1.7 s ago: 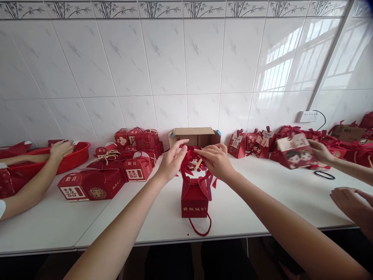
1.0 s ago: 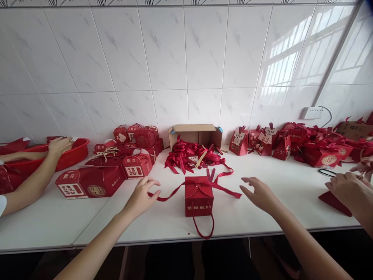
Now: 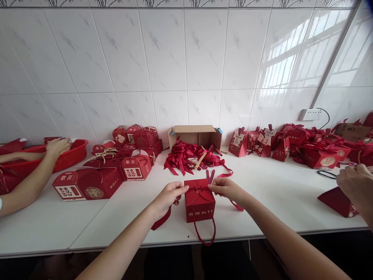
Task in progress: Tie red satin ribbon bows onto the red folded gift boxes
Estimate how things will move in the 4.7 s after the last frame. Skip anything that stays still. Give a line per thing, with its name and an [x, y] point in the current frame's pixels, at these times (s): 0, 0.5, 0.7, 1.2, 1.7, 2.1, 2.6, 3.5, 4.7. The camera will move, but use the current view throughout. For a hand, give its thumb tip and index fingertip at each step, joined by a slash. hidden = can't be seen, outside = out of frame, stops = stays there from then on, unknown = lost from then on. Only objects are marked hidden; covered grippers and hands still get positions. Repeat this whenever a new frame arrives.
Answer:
red satin ribbon: [199, 189] [206, 184] [211, 180] [201, 182] [198, 181] [192, 183] [202, 182] [195, 184] [197, 183]
left hand: [190, 186]/[181, 194] [196, 183]/[188, 179] [206, 181]/[197, 174] [196, 181]/[192, 171] [192, 185]/[183, 195] [197, 171]/[193, 183] [198, 172]/[198, 180] [194, 182]/[194, 184] [195, 184]/[192, 183]
right hand: [207, 186]/[217, 193] [219, 179]/[219, 184] [215, 175]/[212, 179] [199, 181]/[200, 186] [198, 181]/[198, 185] [197, 188]/[195, 190] [198, 180]/[199, 189] [196, 186]/[192, 183] [199, 181]/[197, 189]

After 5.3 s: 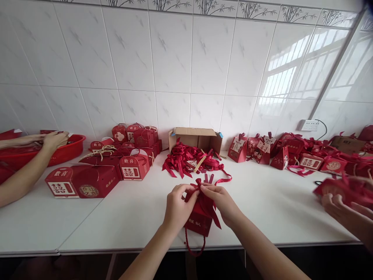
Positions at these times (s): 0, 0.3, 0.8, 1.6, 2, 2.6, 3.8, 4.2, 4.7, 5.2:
red satin ribbon: [199, 188] [200, 188] [201, 188] [201, 192] [203, 194] [200, 194] stops
left hand: [196, 192]/[196, 192] [196, 191]/[196, 192] [196, 191]/[196, 191] [196, 191]/[196, 193] [197, 194]/[198, 196] [192, 190]/[198, 192] [202, 194]/[198, 195] [207, 190]/[202, 195] [199, 193]/[202, 195] [203, 195]/[198, 195]
right hand: [201, 184]/[196, 192] [200, 185]/[197, 194] [201, 186]/[196, 196] [210, 195]/[204, 186] [200, 186]/[197, 182] [211, 192]/[195, 196] [212, 194]/[199, 203] stops

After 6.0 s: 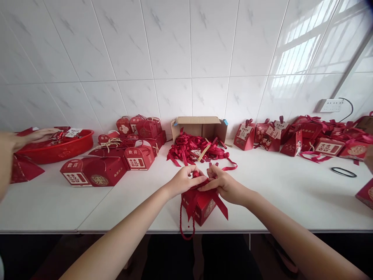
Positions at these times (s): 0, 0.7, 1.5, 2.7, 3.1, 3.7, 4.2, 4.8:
red gift box with gold lettering and cord handle: [199, 203] [200, 202] [200, 204] [201, 204] [201, 205] [252, 170] [284, 149] [284, 149]
red satin ribbon: [199, 185] [206, 182] [205, 183] [206, 183] [204, 187] [252, 160] [285, 141] [285, 141]
left hand: [207, 177]/[204, 179] [208, 181]/[202, 181] [207, 184]/[195, 184] [209, 186]/[194, 185] [194, 169]/[195, 167] [173, 194]/[173, 190] stops
right hand: [216, 184]/[197, 191] [213, 177]/[213, 178] [212, 172]/[222, 177] [213, 173]/[230, 179] [235, 174]/[230, 178] unknown

